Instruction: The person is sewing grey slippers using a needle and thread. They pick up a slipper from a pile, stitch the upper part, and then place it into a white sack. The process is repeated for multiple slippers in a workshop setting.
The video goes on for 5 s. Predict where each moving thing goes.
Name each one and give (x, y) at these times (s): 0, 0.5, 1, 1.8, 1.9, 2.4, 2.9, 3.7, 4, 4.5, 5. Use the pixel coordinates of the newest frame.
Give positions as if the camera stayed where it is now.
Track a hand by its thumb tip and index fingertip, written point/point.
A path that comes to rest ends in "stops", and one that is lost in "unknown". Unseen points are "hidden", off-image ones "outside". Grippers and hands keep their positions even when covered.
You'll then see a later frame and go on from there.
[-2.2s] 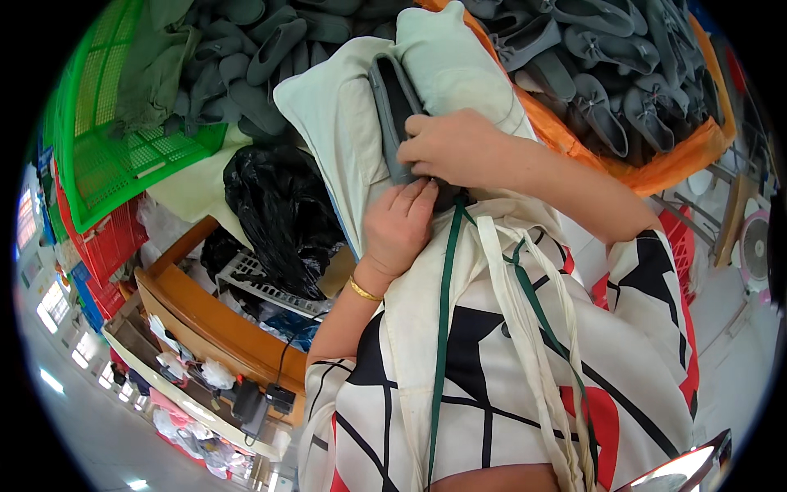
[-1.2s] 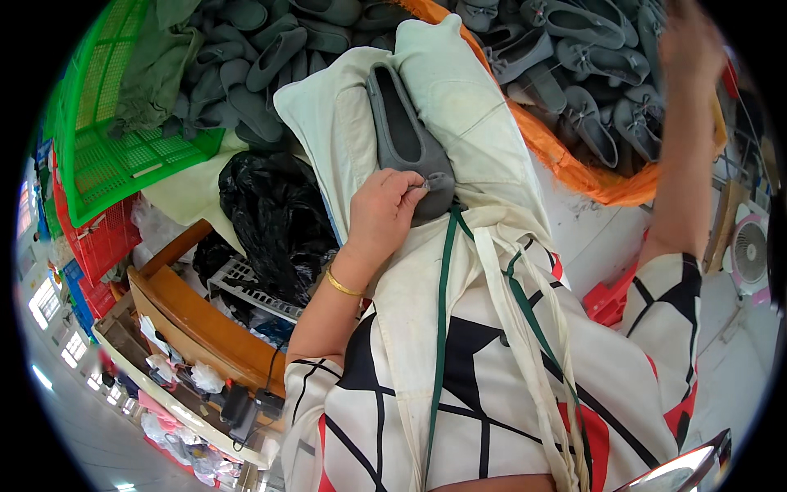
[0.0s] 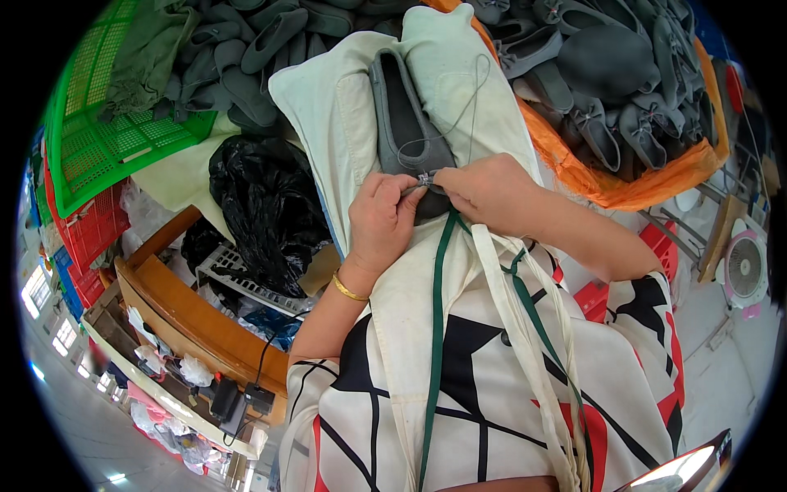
grey slipper with bow: (409, 133) (405, 130) (405, 129) (391, 107) (388, 97) (416, 131) (413, 130) (402, 130) (406, 132) (362, 114) (350, 142)
needle with grey thread: (432, 180) (419, 177) (420, 180) hidden hidden hidden hidden (412, 100) (415, 96) (479, 71) (490, 99)
left hand: (418, 190)/(412, 184) (419, 189)/(413, 184) (420, 195)/(413, 184) (427, 204)/(429, 193) (428, 202)/(429, 192) (423, 192)/(424, 178) (418, 190)/(420, 178) (416, 184)/(415, 177) (413, 185)/(397, 182) (328, 182)/(322, 161) (275, 106)/(262, 102)
right hand: (456, 195)/(456, 188) (442, 193)/(438, 181) (426, 176)/(436, 169) (392, 149)/(399, 147) (381, 131)/(392, 129) unknown

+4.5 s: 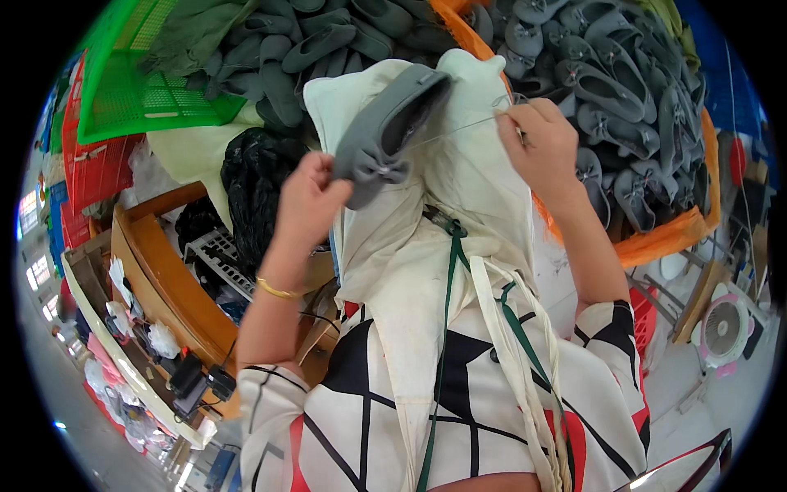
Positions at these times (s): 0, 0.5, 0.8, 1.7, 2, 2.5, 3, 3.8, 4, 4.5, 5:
grey slipper with bow: (389, 133) (376, 152) (372, 144) (383, 142) (383, 141) (385, 143) (387, 135) (391, 134) (391, 133) (398, 135) (403, 143)
needle with grey thread: (497, 116) (501, 143) (410, 98) hidden hidden hidden (427, 59) (439, 137) (440, 132) (427, 133) hidden
left hand: (344, 185)/(343, 165) (321, 103)/(310, 96) (343, 143)/(337, 171) (374, 140)/(364, 136) (376, 142)/(367, 130) (369, 134)/(368, 130) (359, 110)/(364, 132) (360, 107)/(351, 132) (363, 104)/(351, 129) (373, 97)/(360, 126) (374, 99)/(358, 116)
right hand: (500, 116)/(510, 122) (507, 148)/(514, 148) (419, 105)/(418, 94) (394, 136)/(385, 117) (393, 133)/(384, 115) (397, 146)/(410, 139) (431, 47)/(434, 67) (484, 98)/(493, 128) (478, 83)/(486, 106) (468, 84)/(466, 107) (475, 101)/(468, 121)

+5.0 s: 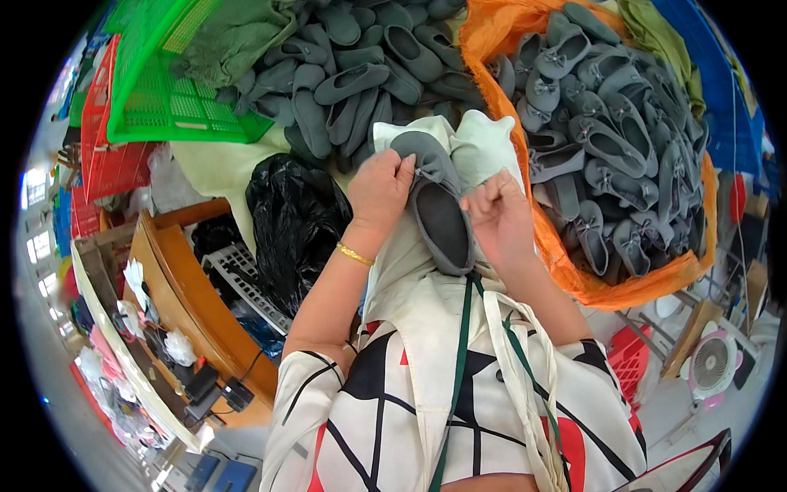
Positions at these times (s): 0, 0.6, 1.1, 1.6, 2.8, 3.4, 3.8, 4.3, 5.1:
needle with grey thread: hidden hidden (428, 189) hidden (420, 180) (417, 175) (415, 174) (415, 173) (588, 158)
left hand: (414, 158)/(397, 171) (430, 160)/(403, 160) (404, 168)/(401, 173) (414, 171)/(400, 175) (406, 170)/(398, 179) stops
right hand: (503, 177)/(495, 193) (471, 266)/(459, 241) (439, 202)/(435, 190) (438, 192)/(434, 190) (432, 190)/(431, 185) (425, 179)/(425, 176) (431, 182)/(428, 178) (427, 178)/(426, 176) (417, 134)/(417, 139)

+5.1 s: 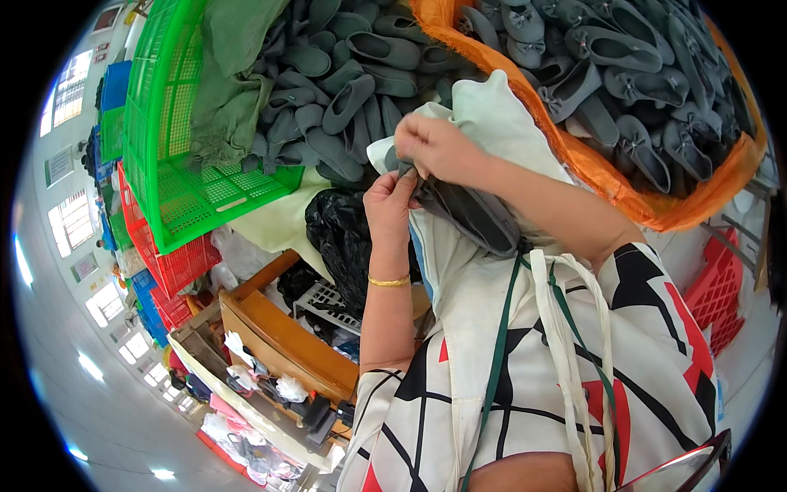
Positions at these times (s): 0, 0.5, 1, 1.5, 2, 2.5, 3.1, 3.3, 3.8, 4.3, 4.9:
grey slipper with bow: (460, 205) (457, 192) (458, 192) (460, 207) (445, 200) (487, 237) (493, 237) (493, 240) (491, 242) (489, 238) (485, 233)
needle with grey thread: (586, 77) (656, 46) hidden hidden hidden hidden hidden (597, 196) (490, 202) (506, 168) (646, 121)
left hand: (411, 172)/(416, 174) (413, 168)/(415, 172) (419, 175)/(415, 163) (429, 179)/(409, 166) (433, 172)/(439, 145) (480, 206)/(493, 191) (507, 213)/(497, 219) (489, 208)/(490, 217) (489, 216)/(487, 224) (475, 206)/(478, 213) (463, 204)/(463, 213)
right hand: (400, 144)/(406, 147) (673, 39)/(676, 49) (461, 143)/(461, 139) (401, 108)/(416, 142) (468, 161)/(472, 196) (527, 218)/(522, 239) (539, 230)/(541, 225) (604, 203)/(603, 195) (504, 199)/(504, 196) (513, 154)/(514, 159) (665, 115)/(664, 121)

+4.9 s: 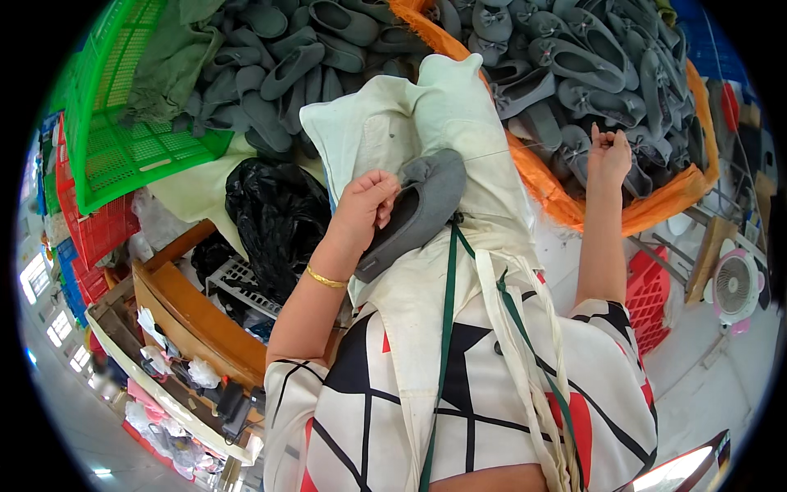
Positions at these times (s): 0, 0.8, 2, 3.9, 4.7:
grey slipper with bow: (414, 213) (420, 212) (433, 206) (428, 205) (415, 210)
needle with grey thread: (595, 133) (605, 134) (453, 175) (684, 86) hidden
left hand: (394, 180)/(393, 189) (422, 186)/(397, 198) (418, 181)/(422, 193) (426, 179)/(425, 176) (414, 169)/(410, 169)
right hand: (617, 131)/(614, 136) (628, 131)/(626, 135) (462, 188)/(466, 182) (708, 102)/(706, 104) (454, 178)/(465, 167)

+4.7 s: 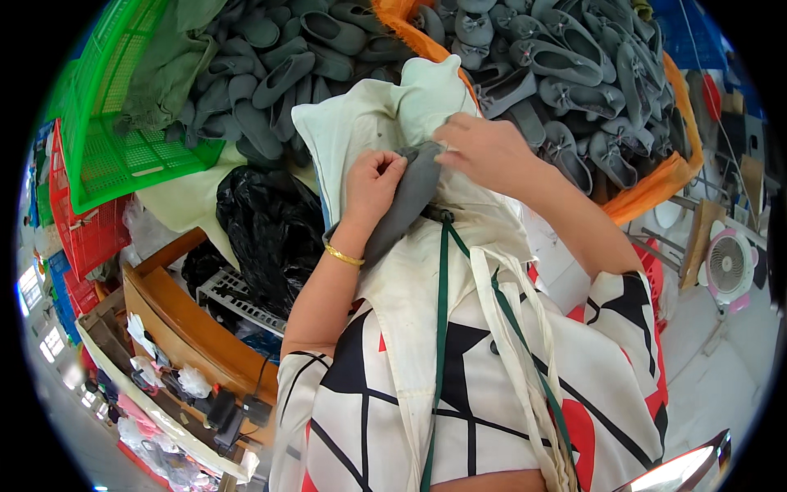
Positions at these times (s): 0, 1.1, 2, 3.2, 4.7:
needle with grey thread: hidden (419, 166) (446, 172) (408, 169) (585, 146)
left hand: (403, 162)/(399, 163) (406, 160)/(409, 163) (410, 161)/(408, 161) (420, 202)/(417, 205) (355, 182)/(355, 170)
right hand: (442, 165)/(452, 155) (428, 172)/(442, 164) (452, 181)/(454, 170) (410, 171)/(416, 169) (586, 143)/(582, 146)

